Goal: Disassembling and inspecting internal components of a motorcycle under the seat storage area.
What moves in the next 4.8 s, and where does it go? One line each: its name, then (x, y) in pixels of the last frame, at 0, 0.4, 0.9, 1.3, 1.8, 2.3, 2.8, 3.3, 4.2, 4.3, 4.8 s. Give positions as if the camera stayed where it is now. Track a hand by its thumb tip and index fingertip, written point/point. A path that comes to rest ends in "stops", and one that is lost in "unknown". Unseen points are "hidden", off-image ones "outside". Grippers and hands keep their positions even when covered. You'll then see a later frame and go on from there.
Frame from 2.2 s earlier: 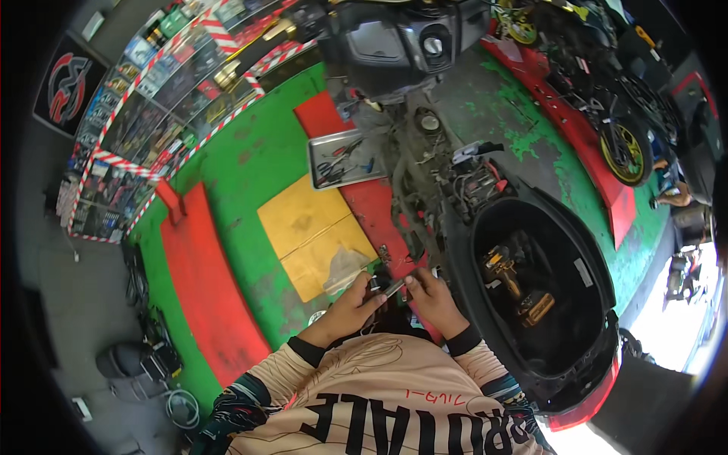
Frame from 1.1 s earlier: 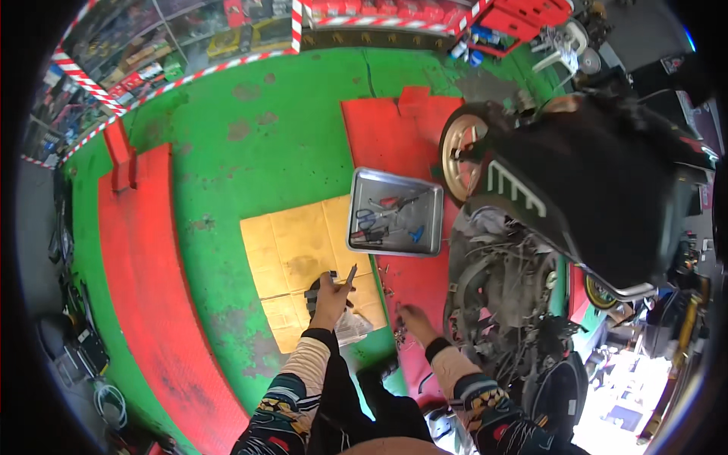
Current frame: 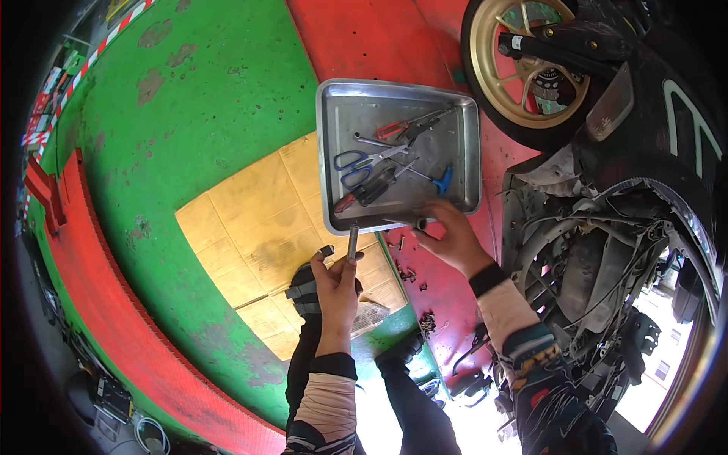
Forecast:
long steel socket: (353, 242) (364, 245) (356, 250) (355, 250) (354, 255) (337, 255) (350, 249) (350, 253) (380, 213) (388, 216) hidden
short chrome socket: (326, 251) (339, 255) (330, 259) (329, 261) (329, 263) (317, 269) (330, 263) (331, 266) hidden hidden hidden
steel socket adapter with shank: (407, 221) (406, 260) (381, 245) (394, 224) (406, 226) (407, 193) (421, 180) (383, 226) (413, 210) stops
black-handled screwdriver: (379, 185) (379, 185) (379, 185) (379, 185) (379, 185) (379, 185) (379, 185) (379, 185) (379, 185) (397, 197) (363, 242)
left hand: (352, 261)/(331, 252) (362, 262)/(348, 258) (356, 263)/(341, 263) (352, 266)/(338, 266) (351, 269)/(338, 268) (344, 271)/(332, 270) (351, 267)/(337, 264) (354, 270)/(340, 268) (367, 221)/(362, 205) (369, 209)/(369, 194) (351, 241)/(341, 228)
right hand: (421, 231)/(425, 219) (399, 263)/(398, 255) (393, 264)/(393, 259) (394, 250)/(401, 247) (403, 251)/(408, 241) (409, 200)/(417, 194) (410, 193)/(415, 195) (396, 237)/(402, 229) (399, 308)/(397, 311) (397, 343)/(396, 348) (433, 393)/(427, 386)

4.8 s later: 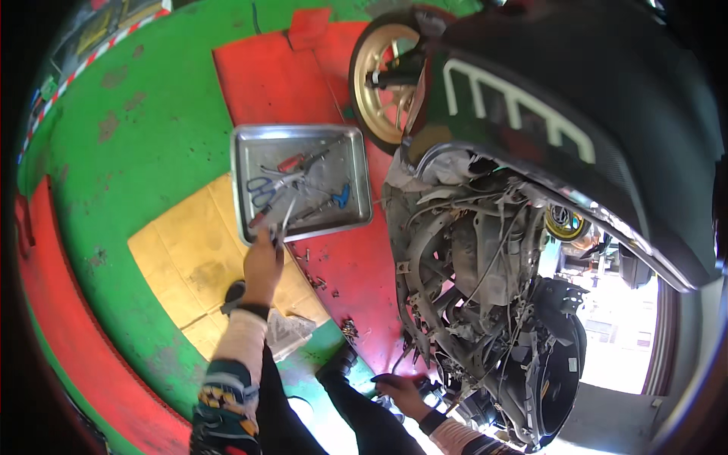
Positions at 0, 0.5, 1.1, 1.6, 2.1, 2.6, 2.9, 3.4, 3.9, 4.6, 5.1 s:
short chrome socket: hidden (176, 360) (271, 337) (437, 376) (504, 332) (459, 317) (476, 301) hidden hidden hidden hidden
black-handled screwdriver: (281, 227) (188, 382) (368, 404) (519, 427) (582, 396) hidden hidden hidden hidden hidden hidden
left hand: (281, 245)/(271, 232) (191, 353)/(182, 353) (292, 359)/(277, 337) (430, 396)/(439, 369) (496, 366)/(502, 334) (453, 337)/(464, 312) (471, 320)/(480, 300) (481, 300)/(485, 289) (484, 305)/(485, 293) (487, 300)/(489, 279) (494, 297)/(494, 279)
right hand: (381, 386)/(375, 381) (416, 355)/(415, 348) (515, 322)/(512, 320) (501, 390)/(519, 367) (528, 368)/(552, 342) (531, 318)/(549, 299) (532, 316)/(551, 296) (535, 307)/(543, 287) (537, 285)/(517, 280) (529, 305)/(531, 293) (521, 298)/(522, 280)

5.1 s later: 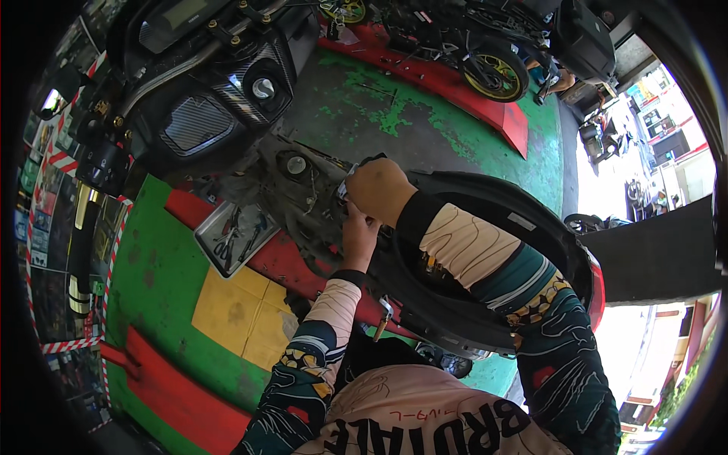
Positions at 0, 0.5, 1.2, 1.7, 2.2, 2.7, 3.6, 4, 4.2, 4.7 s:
left hand: (379, 214)/(363, 201) (380, 215)/(362, 197) (379, 220)/(369, 201) (368, 222)/(356, 201) (353, 209)/(349, 204) (327, 209)/(323, 193) (323, 204)/(314, 185) (325, 203)/(312, 180) (326, 214)/(315, 195) (328, 217)/(316, 198)
right hand: (363, 203)/(358, 189) (363, 205)/(363, 197) (351, 205)/(343, 185) (350, 185)/(344, 178) (315, 199)/(325, 180) (288, 194)/(279, 170) (284, 182)/(280, 160) (292, 182)/(299, 166) (301, 183)/(304, 175) (348, 161)/(323, 184)

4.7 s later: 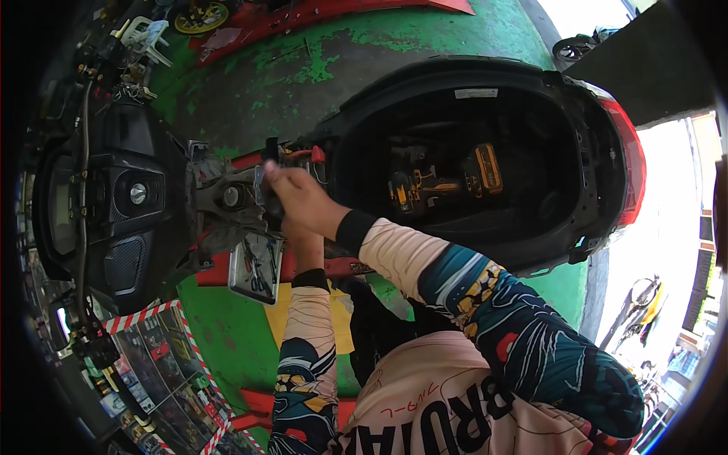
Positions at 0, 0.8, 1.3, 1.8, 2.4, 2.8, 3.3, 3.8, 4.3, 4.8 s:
short chrome socket: hidden (276, 201) (265, 204) (286, 189) (297, 187) (298, 188) (292, 186) hidden hidden hidden
black-handled screwdriver: hidden (460, 216) (461, 244) (458, 252) (452, 248) (452, 249) (448, 248) (396, 239) hidden hidden
left hand: (312, 207)/(292, 198) (296, 209)/(279, 197) (288, 202)/(273, 197) (302, 196)/(287, 186) (313, 198)/(297, 187) (313, 199)/(297, 188) (314, 197)/(293, 184) (301, 199)/(282, 181) (315, 197)/(300, 181) (350, 180)/(332, 171)
right hand: (261, 173)/(265, 201) (513, 163)/(470, 180) (474, 186)/(471, 195) (465, 200)/(466, 208) (453, 197)/(457, 206) (450, 201)/(453, 210) (443, 203)/(446, 209) (387, 192)/(381, 187) (375, 177)/(375, 156) (339, 174)/(330, 151)

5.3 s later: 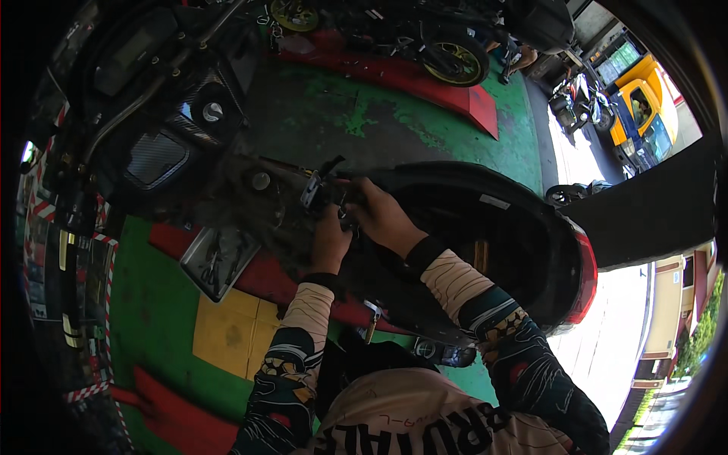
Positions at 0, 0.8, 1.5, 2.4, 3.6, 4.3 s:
left hand: (352, 224)/(344, 204) (350, 221)/(345, 216) (346, 217)/(335, 208) (341, 215)/(329, 212) (338, 219)/(320, 200) (312, 217)/(299, 199)
right hand: (355, 207)/(352, 185) (337, 223)/(329, 204) (306, 219)/(314, 199) (318, 208)/(330, 198) (308, 197)/(312, 197) (288, 206)/(286, 201)

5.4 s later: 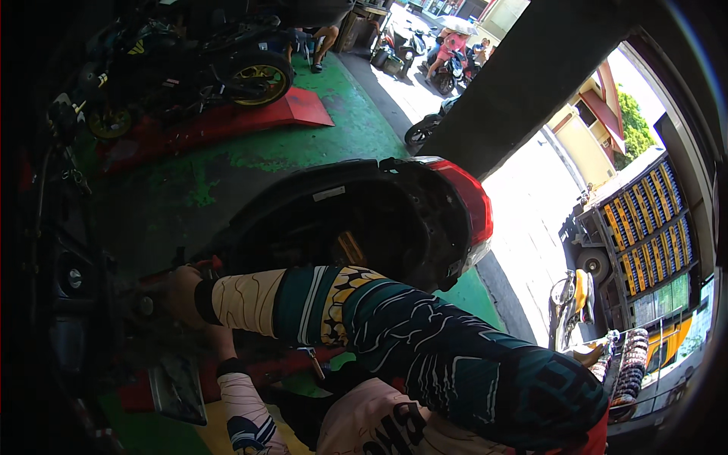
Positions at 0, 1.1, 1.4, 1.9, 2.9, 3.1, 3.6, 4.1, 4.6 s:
black-handled screwdriver: hidden hidden hidden hidden hidden hidden (205, 183) (225, 182) (211, 190)
left hand: (225, 308)/(209, 297) (218, 303)/(199, 294) (217, 296)/(202, 291) (207, 297)/(191, 290) (211, 250)/(198, 236) (202, 275)/(184, 258) (228, 263)/(206, 250) (220, 235)/(205, 220) (221, 230)/(205, 218)
right hand: (185, 311)/(187, 311) (184, 307)/(180, 300) (183, 309)/(177, 301) (172, 308)/(161, 297) (164, 223)/(164, 213) (185, 201)/(188, 187) (211, 189)/(208, 174) (232, 186)/(230, 172) (218, 195)/(215, 180)

